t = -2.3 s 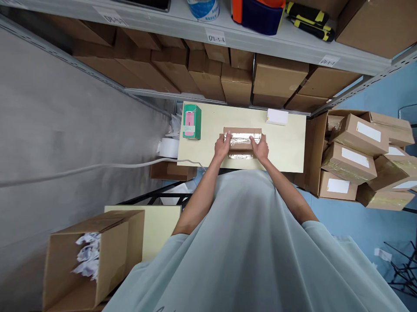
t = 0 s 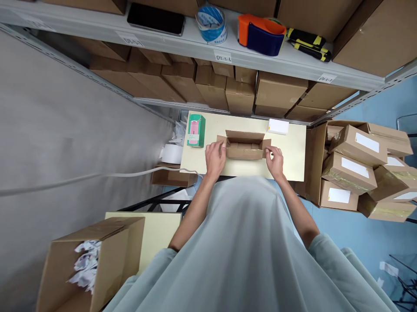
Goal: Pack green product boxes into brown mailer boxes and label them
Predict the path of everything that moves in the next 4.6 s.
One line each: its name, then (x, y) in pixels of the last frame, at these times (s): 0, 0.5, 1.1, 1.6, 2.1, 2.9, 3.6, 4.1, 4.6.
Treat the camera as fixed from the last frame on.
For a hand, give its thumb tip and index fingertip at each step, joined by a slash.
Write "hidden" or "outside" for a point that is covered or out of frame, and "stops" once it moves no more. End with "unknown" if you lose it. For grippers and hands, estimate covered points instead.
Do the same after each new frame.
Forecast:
small brown mailer box: (244, 146) (244, 152) (226, 156) (165, 212) (145, 258) (137, 259) (133, 258) (135, 257) (138, 257)
crumpled white paper wad: hidden hidden hidden hidden hidden hidden (102, 243) (84, 265) (140, 244)
left hand: (223, 145)/(226, 143) (235, 164)/(227, 146) (220, 170)/(201, 156) (167, 227)/(137, 229) (162, 265)/(132, 277) (155, 259)/(132, 279) (151, 257)/(119, 279) (156, 255)/(121, 279) (157, 253)/(121, 280)
right hand: (268, 150)/(264, 149) (258, 154)/(261, 152) (242, 161)/(244, 151) (184, 209)/(175, 190) (165, 241)/(142, 238) (149, 241)/(136, 241) (81, 262)/(87, 261) (49, 305)/(65, 293) (118, 263)/(119, 261)

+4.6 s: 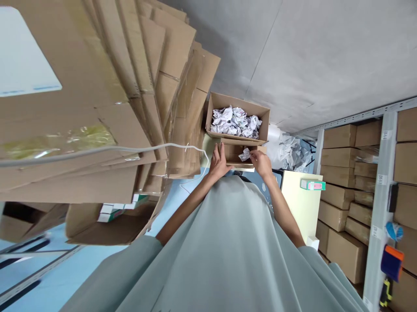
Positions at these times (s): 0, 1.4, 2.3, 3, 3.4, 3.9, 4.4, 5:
small brown mailer box: (237, 155) (237, 156) (239, 154) (239, 156) (238, 157) (275, 189) (297, 220) (298, 225)
crumpled white paper wad: (245, 155) (237, 153) (239, 154) (239, 154) (238, 156) (280, 190) (309, 229) (323, 242)
crumpled white paper wad: hidden hidden (253, 123) (250, 155) (249, 157) (289, 199) (307, 235) (310, 240)
left hand: (235, 167)/(222, 143) (235, 165)/(217, 142) (233, 164)/(219, 142) (235, 166)/(221, 142) (232, 168)/(225, 148) (261, 193)/(271, 174) (285, 214)/(297, 206) (285, 219)/(296, 209)
right hand: (252, 158)/(248, 154) (237, 156)/(239, 152) (252, 122)/(253, 121) (252, 159)/(253, 155) (256, 164)/(256, 162) (282, 209)/(280, 207) (294, 238)/(292, 235) (303, 239)/(301, 235)

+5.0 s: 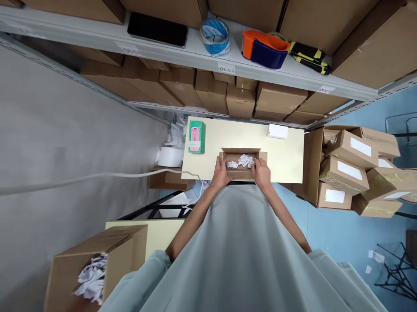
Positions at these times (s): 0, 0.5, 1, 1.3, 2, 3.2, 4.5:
green and pink product box: (197, 137) (197, 137) (197, 137) (197, 137) (194, 136) (238, 157) (238, 155)
crumpled white paper wad: (242, 161) (222, 164) (222, 164) (222, 164) hidden hidden hidden
crumpled white paper wad: (250, 161) (237, 160) (242, 159) (242, 159) hidden hidden hidden
left hand: (236, 177)/(227, 159) (231, 178)/(228, 161) (227, 172)/(226, 156) (219, 162)/(217, 157) (199, 150)/(192, 146) (218, 166)/(226, 150) (226, 162)/(231, 151)
right hand: (253, 164)/(252, 161) (242, 162)/(239, 159) (259, 164)/(259, 161) (254, 158)/(256, 154) (201, 141)/(200, 138) (250, 165)/(251, 148) (250, 161)/(252, 149)

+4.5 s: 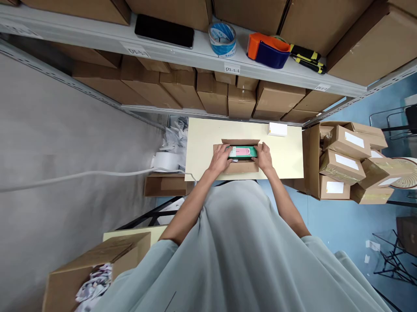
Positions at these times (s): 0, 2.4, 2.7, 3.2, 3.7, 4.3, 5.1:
small brown mailer box: (241, 156) (162, 271) (157, 276) (149, 288) (149, 288) (149, 288) (146, 292)
green and pink product box: (242, 153) (155, 270) (152, 274) (134, 303) stops
left hand: (231, 159)/(235, 148) (167, 286)/(161, 289) (161, 292)/(155, 294) outside (103, 310)/(109, 302) (105, 308)/(114, 297) outside
right hand: (254, 158)/(255, 146) (167, 251)/(161, 245) (162, 255)/(158, 249) (79, 311)/(81, 302) (102, 290)/(105, 282) (144, 277)/(143, 273) outside

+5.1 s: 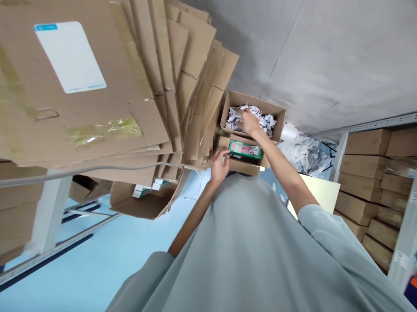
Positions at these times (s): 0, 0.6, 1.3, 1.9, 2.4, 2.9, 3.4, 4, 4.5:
small brown mailer box: (244, 154) (243, 154) (241, 157) (245, 162) (272, 201) (293, 219) (301, 227) (305, 231) (305, 232)
green and pink product box: (245, 150) (245, 150) (245, 150) (248, 162) (287, 205) (318, 242) (337, 262) (363, 295) (363, 295)
crumpled white paper wad: (254, 150) (254, 150) (254, 150) (251, 164) (301, 209) (330, 247) (337, 256) (342, 264) (342, 264)
crumpled white paper wad: (242, 111) (246, 113) (253, 152) (256, 159) (284, 207) (301, 231) (308, 238) (313, 240) (313, 240)
left hand: (227, 156)/(231, 153) (226, 154)/(231, 151) (228, 153)/(227, 145) (227, 161)/(222, 148) unknown
right hand: (239, 122)/(237, 112) (244, 115)/(243, 111) (251, 153)/(251, 149) (262, 172)/(266, 166) (281, 223)/(286, 221) (295, 241)/(298, 241) (302, 248)/(303, 250) (307, 247)/(311, 240) (312, 243)/(316, 236)

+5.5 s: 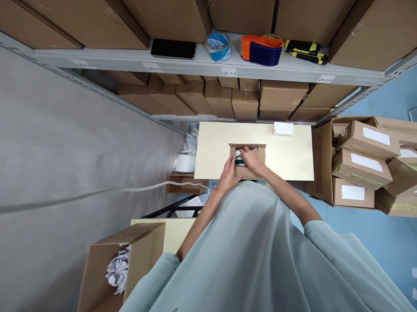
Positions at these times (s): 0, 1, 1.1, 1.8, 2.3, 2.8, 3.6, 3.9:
left hand: (243, 176)/(234, 154) (234, 171)/(238, 158) (234, 167)/(234, 152) (236, 160)/(237, 154) (237, 156)/(238, 152) (244, 168)/(248, 156) (241, 162)/(246, 153) (240, 163)/(245, 153)
right hand: (243, 154)/(241, 153) (258, 172)/(256, 158) (259, 166)/(258, 153) (261, 160)/(262, 155) (258, 158)/(258, 155) (255, 168)/(253, 158) (252, 165)/(252, 154) (251, 165)/(252, 154)

